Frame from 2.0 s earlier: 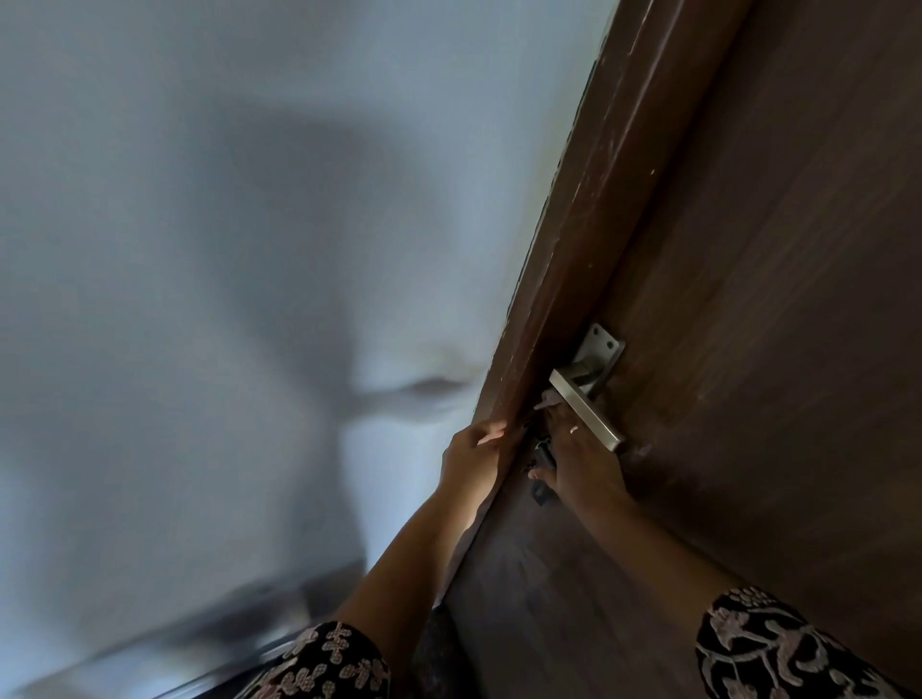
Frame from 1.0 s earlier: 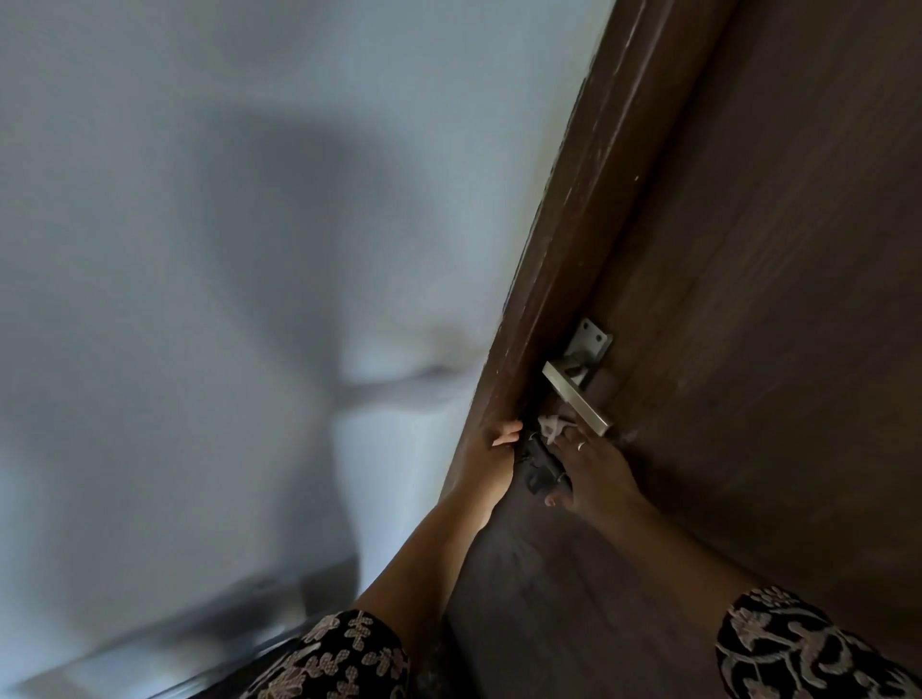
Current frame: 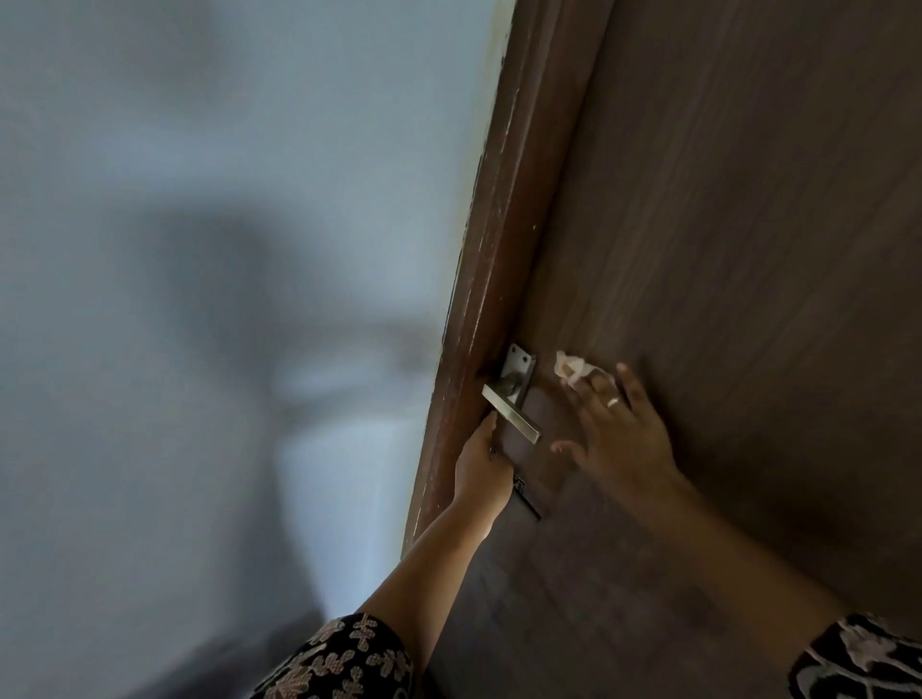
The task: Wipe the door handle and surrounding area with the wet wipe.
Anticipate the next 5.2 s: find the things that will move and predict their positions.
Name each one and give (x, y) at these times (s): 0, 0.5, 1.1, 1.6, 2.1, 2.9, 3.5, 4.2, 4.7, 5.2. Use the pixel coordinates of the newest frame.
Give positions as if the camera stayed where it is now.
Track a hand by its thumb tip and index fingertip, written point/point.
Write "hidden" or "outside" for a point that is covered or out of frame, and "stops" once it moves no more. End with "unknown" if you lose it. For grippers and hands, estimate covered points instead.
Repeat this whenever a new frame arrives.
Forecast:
crumpled peach-white wet wipe: (573, 368) (553, 307) (530, 307) (548, 291) (546, 369) (490, 416) (528, 445) (562, 370) (571, 336) (557, 344)
left hand: (493, 456)/(495, 409) (498, 456)/(496, 401) (465, 395)/(465, 356) (495, 272)/(495, 215) (494, 279)/(493, 217) (495, 281)/(495, 218) (486, 285)/(496, 215) (515, 303)/(575, 260) (498, 290)/(546, 247) (500, 290)/(548, 247)
right hand: (561, 446)/(584, 376) (531, 367)/(546, 302) (496, 369)/(514, 300) (518, 355)/(543, 296) (543, 429)/(547, 376) (484, 469)/(495, 415) (547, 487)/(545, 476) (569, 434)/(567, 378) (569, 403)/(576, 343) (551, 399)/(554, 345)

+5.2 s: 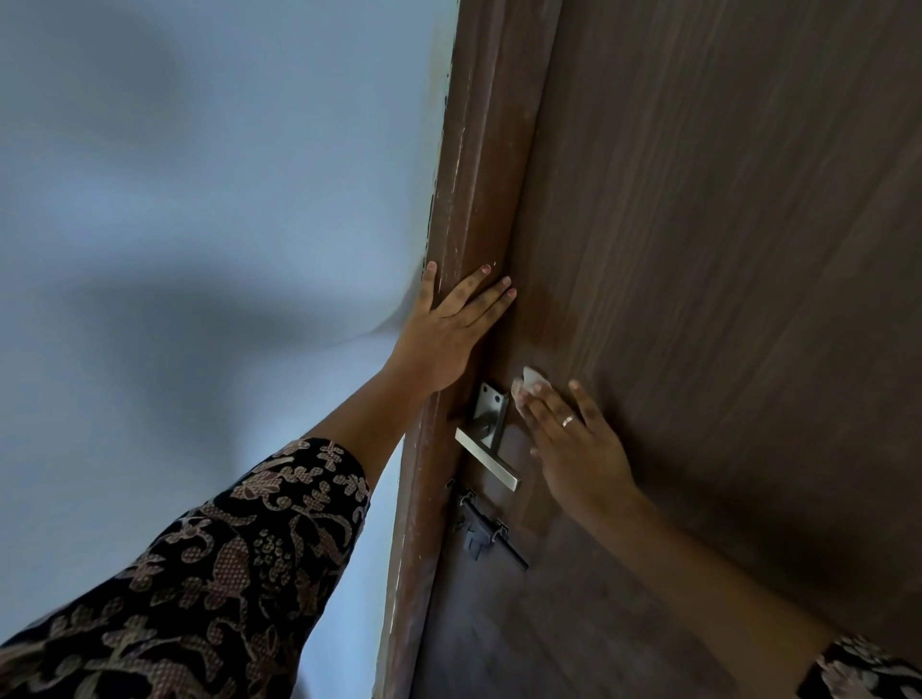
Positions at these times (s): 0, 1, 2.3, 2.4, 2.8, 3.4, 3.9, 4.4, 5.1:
crumpled peach-white wet wipe: (529, 383) (501, 534) (453, 540) (451, 518) (462, 461) (514, 468) (521, 442) (494, 439) (462, 436)
left hand: (466, 331)/(511, 284) (467, 469)/(474, 454) (450, 515)/(452, 510) (455, 515)/(450, 500) (445, 465)/(443, 460) (497, 484)/(497, 476) (500, 519)/(485, 491) (457, 501)/(459, 475) (428, 500)/(420, 488)
right hand: (527, 443)/(526, 385) (504, 530)/(490, 518) (449, 533)/(456, 530) (456, 522)/(456, 519) (461, 475)/(458, 466) (507, 496)/(514, 481) (525, 457)/(523, 440) (449, 439)/(450, 435) (465, 429)/(472, 423)

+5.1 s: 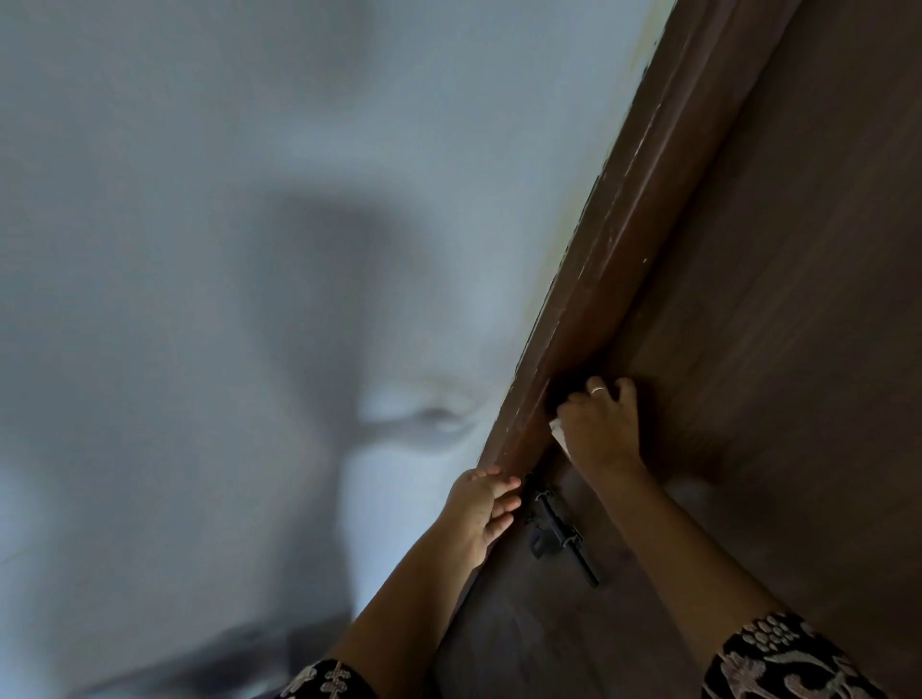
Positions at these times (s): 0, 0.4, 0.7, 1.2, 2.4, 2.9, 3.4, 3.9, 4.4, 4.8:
crumpled peach-white wet wipe: (559, 432) (579, 422) (569, 412) (569, 465) (618, 473) (612, 374) (635, 317) (618, 331) (613, 369) (639, 410)
left hand: (515, 487)/(506, 472) (505, 494)/(500, 478) (488, 496)/(479, 483) (489, 507)/(485, 492) (523, 497)/(534, 489) (532, 479)/(543, 469) (550, 448)/(570, 431) (543, 451)/(556, 435) (544, 448)/(556, 432) (555, 461)/(573, 448)
right hand: (564, 426)/(572, 422) (548, 453)/(552, 435) (565, 469)/(553, 448) (583, 529)/(578, 519) (604, 546)/(615, 478) (603, 429)/(597, 368) (593, 394)/(624, 315) (643, 346)/(644, 318) (652, 397)/(651, 361) (629, 464)/(649, 396)

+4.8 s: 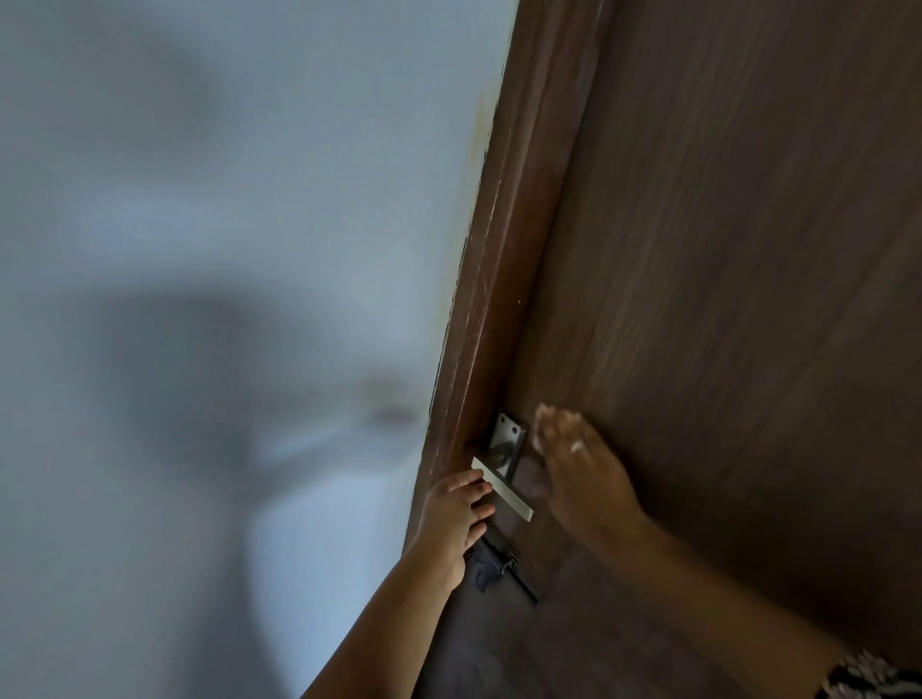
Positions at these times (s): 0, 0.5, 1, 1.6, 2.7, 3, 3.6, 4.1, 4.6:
crumpled peach-white wet wipe: (539, 429) (547, 499) (546, 519) (476, 494) (508, 389) (514, 413) hidden hidden hidden
left hand: (473, 493)/(487, 477) (470, 519)/(485, 502) (444, 540)/(457, 523) (435, 540)/(447, 523) (479, 533)/(495, 520) (448, 525)/(468, 515) (439, 515)/(454, 500) (412, 526)/(423, 514) (420, 521)/(433, 510)
right hand: (539, 480)/(544, 416) (558, 571)/(558, 493) (538, 571)/(554, 512) (452, 555)/(473, 489) (517, 442)/(509, 397) (525, 458)/(519, 433) (484, 442)/(485, 441) (479, 472)/(472, 459) (460, 466)/(454, 466)

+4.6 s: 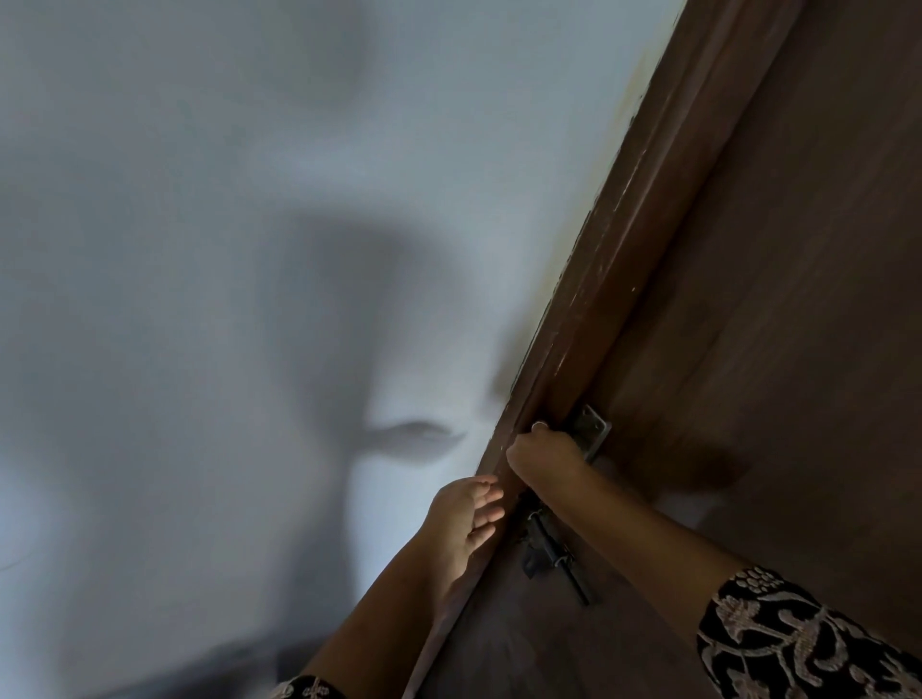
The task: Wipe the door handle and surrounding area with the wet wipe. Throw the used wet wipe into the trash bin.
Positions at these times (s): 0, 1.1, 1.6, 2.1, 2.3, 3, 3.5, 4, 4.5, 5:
crumpled peach-white wet wipe: hidden (565, 458) (570, 463) (621, 532) (563, 510) (574, 468) (554, 501) (553, 519) (604, 565) outside
left hand: (487, 493)/(501, 486) (484, 512)/(500, 504) (494, 516)/(511, 510) (526, 525)/(544, 521) (516, 523)/(535, 517) (512, 522)/(529, 515) (506, 528)/(524, 523) (508, 538)/(527, 533) (492, 583)/(514, 577) outside
right hand: (533, 450)/(526, 448) (568, 453)/(565, 453) (574, 458)/(574, 474) (618, 522)/(613, 517) (563, 524)/(560, 519) (567, 545)/(574, 482) (534, 549)/(553, 500) (538, 572)/(547, 503) (582, 670)/(608, 591) outside

